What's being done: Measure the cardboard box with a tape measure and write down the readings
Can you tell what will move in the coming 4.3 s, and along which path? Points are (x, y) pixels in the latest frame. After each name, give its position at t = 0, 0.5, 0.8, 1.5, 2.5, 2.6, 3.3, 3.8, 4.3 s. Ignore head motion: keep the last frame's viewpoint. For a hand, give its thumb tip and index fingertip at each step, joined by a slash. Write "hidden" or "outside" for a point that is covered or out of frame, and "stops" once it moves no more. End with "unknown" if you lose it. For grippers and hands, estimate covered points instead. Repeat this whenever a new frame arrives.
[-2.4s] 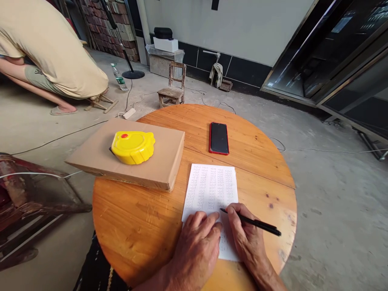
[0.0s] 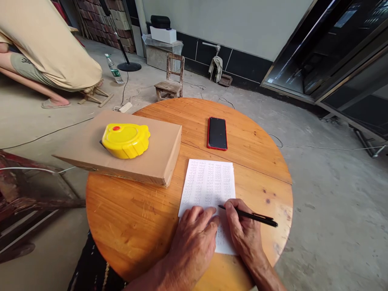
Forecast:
black pen: (249, 215) (250, 215) (249, 215) (253, 215) (266, 219) (265, 216) (241, 209) (216, 193) (216, 193)
left hand: (208, 228)/(221, 221) (209, 228)/(221, 220) (209, 228)/(221, 220) (209, 228)/(221, 220) (209, 228)/(221, 220) (210, 228)/(220, 221) (215, 250)/(227, 235) (186, 258)/(192, 235) (54, 152)/(52, 132)
right hand: (229, 204)/(225, 212) (231, 203)/(226, 211) (230, 203)/(226, 212) (234, 202)/(229, 211) (244, 199)/(238, 208) (245, 198)/(240, 204) (237, 205)/(233, 195) (238, 208)/(224, 188) (112, 156)/(128, 116)

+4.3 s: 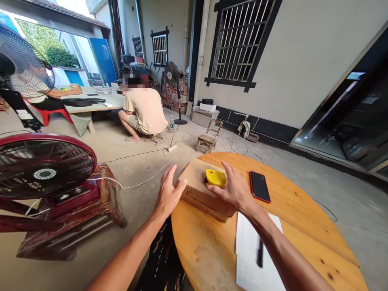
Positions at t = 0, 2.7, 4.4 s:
yellow tape measure: (215, 178) (284, 227) hidden
brown cardboard box: (207, 189) (213, 209) (214, 202)
left hand: (184, 180)/(178, 168) (182, 194)/(180, 179) (191, 205)/(187, 191)
right hand: (213, 188)/(219, 168) (266, 215)/(255, 220) unknown

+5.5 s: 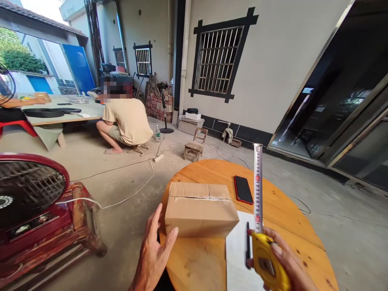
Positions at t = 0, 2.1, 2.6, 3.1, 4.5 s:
black pen: (248, 244) (248, 244) (248, 244) (248, 244) outside
yellow tape measure: hidden hidden hidden (213, 250) (195, 190)
brown cardboard box: (201, 210) (204, 210) (202, 200) stops
left hand: (171, 225)/(160, 206) (180, 215)/(178, 201) (156, 217)/(159, 210) (180, 237)/(182, 224) outside

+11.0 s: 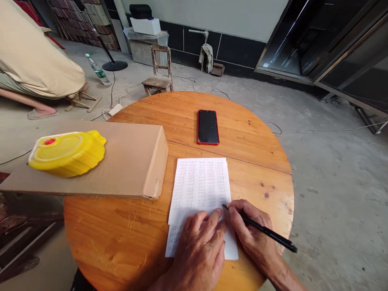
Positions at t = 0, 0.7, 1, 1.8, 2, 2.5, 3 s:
black pen: (259, 227) (261, 229) (264, 229) (269, 228) (267, 228) (264, 229) (264, 229)

